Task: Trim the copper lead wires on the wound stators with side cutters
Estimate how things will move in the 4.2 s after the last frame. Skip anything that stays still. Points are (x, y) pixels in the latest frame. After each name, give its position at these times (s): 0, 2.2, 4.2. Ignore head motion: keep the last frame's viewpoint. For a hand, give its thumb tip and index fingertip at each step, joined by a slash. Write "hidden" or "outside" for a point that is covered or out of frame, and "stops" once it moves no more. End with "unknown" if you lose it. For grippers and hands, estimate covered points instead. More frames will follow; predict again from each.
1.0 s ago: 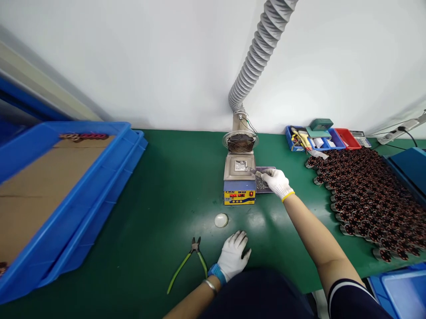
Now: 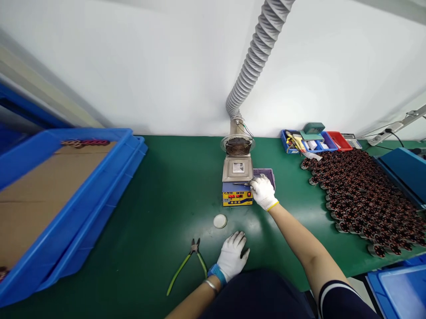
thin metal scraper: (242, 183) outside hidden

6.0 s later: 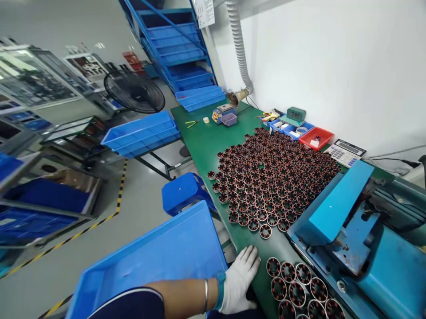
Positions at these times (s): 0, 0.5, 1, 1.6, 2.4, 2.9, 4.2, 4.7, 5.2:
small cluster of wound stators: (301, 292) (301, 292) (301, 292) (301, 292) (301, 292) (300, 296) outside outside outside
copper-wound stator: hidden hidden hidden hidden (243, 233) (243, 233) (243, 233) (243, 233) (260, 265)
left hand: (251, 316)/(261, 260) (228, 217)/(211, 191) (238, 224)/(223, 197) (246, 240)/(235, 208) (234, 260)/(215, 243) (280, 297)/(283, 257) outside/(345, 317) (266, 271)/(261, 252) (267, 278)/(263, 270)

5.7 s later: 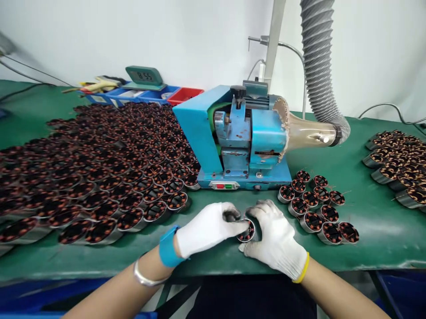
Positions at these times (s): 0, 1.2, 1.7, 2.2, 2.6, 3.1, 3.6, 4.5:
copper-wound stator: (245, 230) (244, 231) (245, 229) (260, 214) (265, 174) (268, 169) (269, 163) (258, 179)
left hand: (247, 225)/(239, 222) (233, 211)/(225, 188) (234, 201)/(229, 189) (235, 184)/(229, 181) (275, 181)/(264, 166) (279, 174)/(268, 160) (279, 169)/(271, 160) (274, 189)/(253, 172)
right hand: (243, 251)/(247, 215) (242, 244)/(242, 216) (240, 243)/(246, 218) (257, 227)/(257, 203) (263, 180)/(267, 165) (267, 173)/(269, 159) (266, 172)/(270, 160) (269, 186)/(263, 171)

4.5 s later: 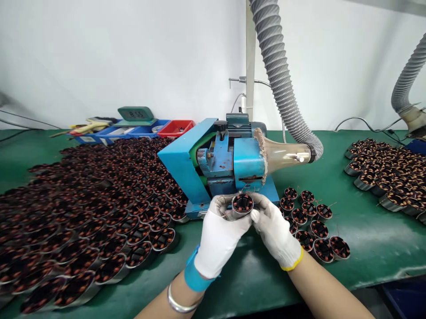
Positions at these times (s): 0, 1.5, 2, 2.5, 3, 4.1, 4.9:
copper-wound stator: (242, 205) (249, 190) (250, 189) (246, 194) (247, 190) (248, 206) (242, 205)
left hand: (256, 214)/(237, 198) (262, 193)/(252, 185) (262, 193)/(252, 188) (258, 198)/(243, 190) (258, 191)/(243, 188) (261, 208)/(245, 193) (232, 196)/(244, 196)
right hand: (251, 212)/(247, 196) (257, 187)/(251, 182) (258, 188)/(253, 182) (256, 192)/(248, 185) (255, 186)/(248, 183) (258, 204)/(255, 192) (248, 241)/(256, 212)

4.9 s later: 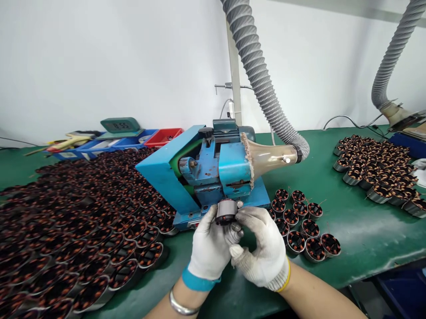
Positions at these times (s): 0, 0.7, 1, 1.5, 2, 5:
copper-wound stator: (227, 212) (236, 194) (237, 193) (240, 223) (227, 222) outside
left hand: (218, 203)/(232, 202) (250, 197)/(234, 191) (250, 196)/(235, 190) (251, 227)/(238, 211) (221, 216)/(234, 213) outside
right hand: (233, 249)/(238, 218) (238, 197)/(237, 186) (240, 195)/(239, 186) (248, 217)/(243, 211) (269, 193)/(258, 200) unknown

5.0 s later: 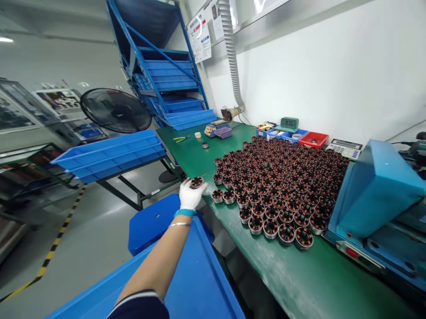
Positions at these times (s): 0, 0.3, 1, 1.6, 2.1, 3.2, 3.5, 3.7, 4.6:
copper-wound stator: (196, 183) (286, 243) outside outside outside outside outside outside outside
left hand: (207, 179)/(199, 175) (300, 252)/(291, 219) outside outside outside outside outside outside outside

